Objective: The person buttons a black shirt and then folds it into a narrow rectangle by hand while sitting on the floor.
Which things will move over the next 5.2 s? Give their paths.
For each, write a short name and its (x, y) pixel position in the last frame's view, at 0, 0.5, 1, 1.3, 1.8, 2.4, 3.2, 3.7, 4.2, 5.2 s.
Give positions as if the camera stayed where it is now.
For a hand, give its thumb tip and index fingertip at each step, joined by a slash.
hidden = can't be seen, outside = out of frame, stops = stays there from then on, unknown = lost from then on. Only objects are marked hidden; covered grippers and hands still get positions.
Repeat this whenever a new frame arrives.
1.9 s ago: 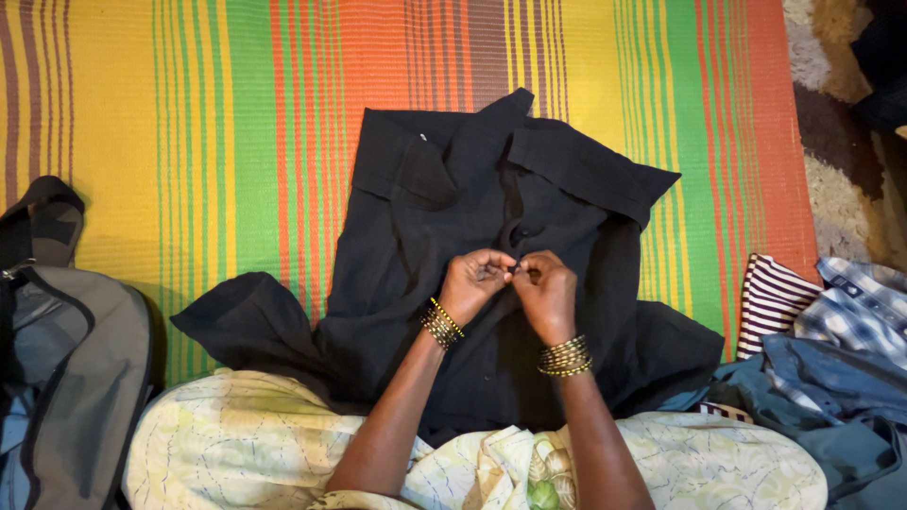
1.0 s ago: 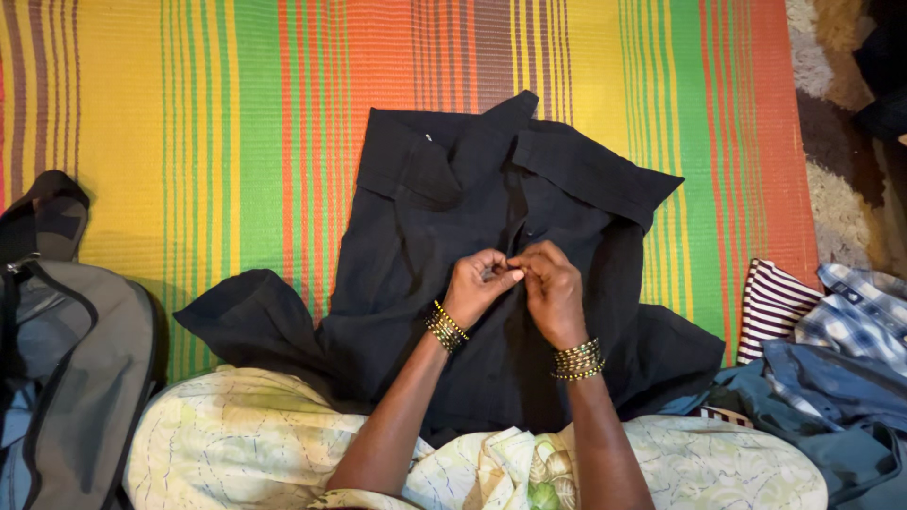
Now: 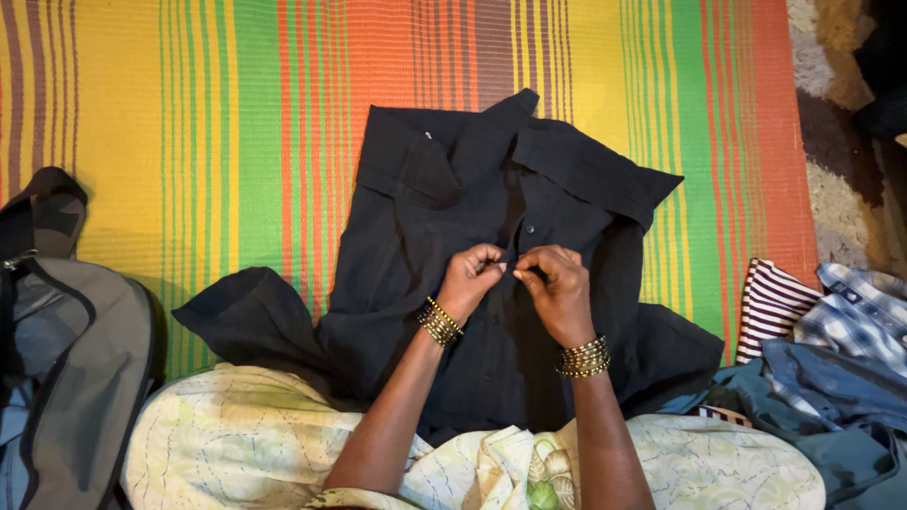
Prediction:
right hand: (514, 269)/(523, 265) (517, 273)/(521, 263) (516, 276)/(522, 268) (517, 274)/(522, 270) (518, 270)/(525, 269) (515, 267)/(514, 243) (514, 267)/(522, 275) (514, 268)/(520, 276) (512, 269)/(519, 267) (522, 267)/(521, 259)

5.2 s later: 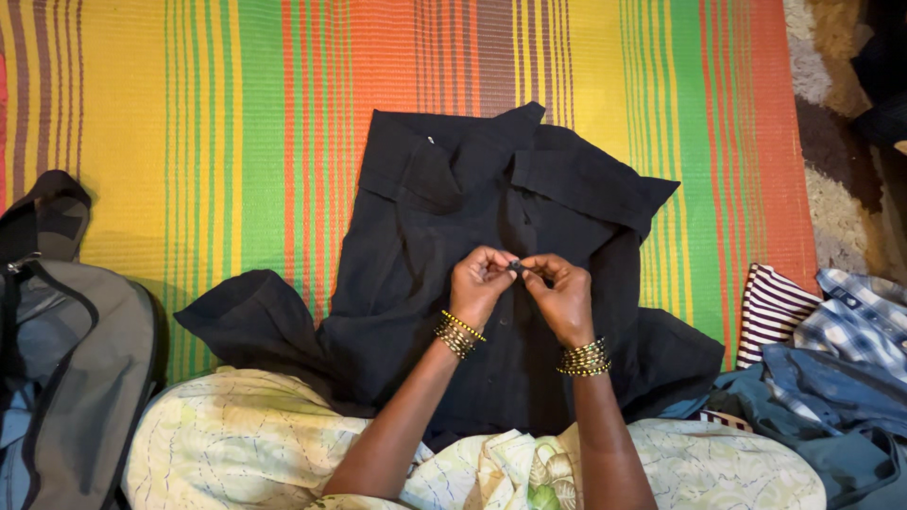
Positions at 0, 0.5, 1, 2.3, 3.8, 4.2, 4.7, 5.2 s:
black button-up shirt: (488, 237) (488, 232) (504, 253) (537, 361) (498, 254) (502, 261) (484, 252) (477, 267)
left hand: (515, 270)/(507, 264) (514, 273)/(506, 261) (503, 265)/(502, 242) (244, 340)/(253, 333) (225, 271)/(223, 264) (432, 302)/(436, 258) (394, 312)/(347, 266) (429, 257)/(425, 210)
right hand: (524, 272)/(522, 264) (522, 270)/(523, 264) (519, 284)/(522, 256) (819, 347)/(778, 333) (567, 385)/(568, 367) (522, 378)/(528, 307) (537, 372)/(527, 318) (501, 262)/(509, 232)

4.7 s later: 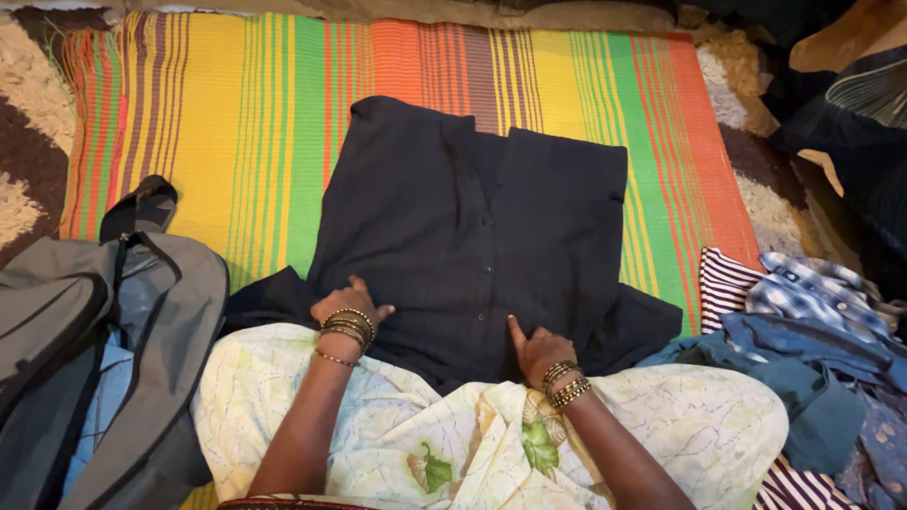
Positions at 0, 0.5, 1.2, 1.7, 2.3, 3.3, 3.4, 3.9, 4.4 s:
left hand: (394, 309)/(354, 275) (421, 258)/(416, 220) (396, 243)/(379, 208) (423, 258)/(412, 221) (462, 350)/(475, 315) (510, 307)/(509, 270) (509, 314)/(509, 276) (504, 310)/(502, 281) (489, 287)/(489, 280)
right hand: (525, 360)/(511, 312) (480, 255)/(483, 230) (502, 211)/(526, 180) (495, 330)/(500, 288) (497, 375)/(494, 322) (500, 330)/(518, 285) (497, 342)/(515, 297) (514, 329)/(528, 308) (507, 283)/(507, 278)

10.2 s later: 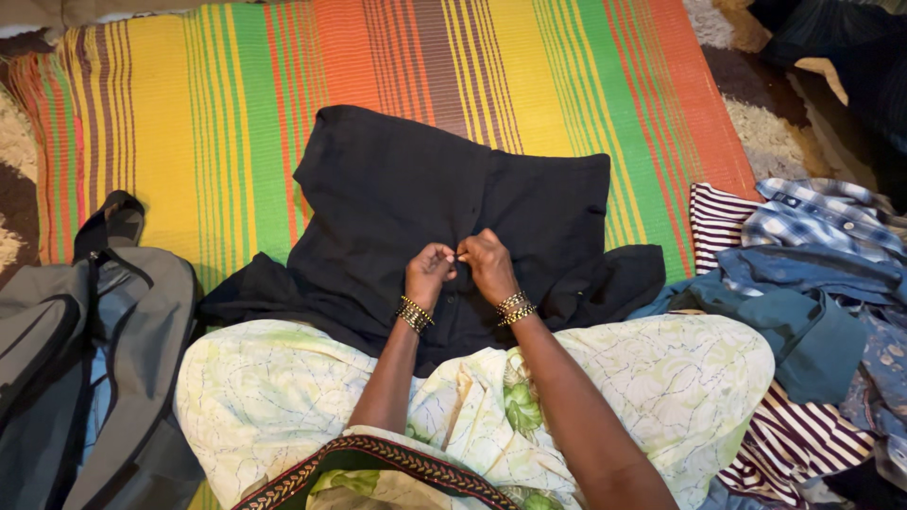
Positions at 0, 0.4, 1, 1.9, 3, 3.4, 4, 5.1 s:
left hand: (451, 256)/(452, 254) (452, 258)/(455, 258) (448, 258)/(453, 259) (465, 299)/(464, 262) (457, 239)/(453, 238) (451, 234)/(449, 235) (451, 236)/(447, 234) (463, 248)/(461, 243)
right hand: (461, 255)/(464, 252) (461, 254)/(461, 255) (457, 259)/(464, 257) (497, 251)/(499, 243) (488, 237)/(485, 230) (471, 246)/(466, 238) (469, 253)/(471, 251) (473, 246)/(476, 241)

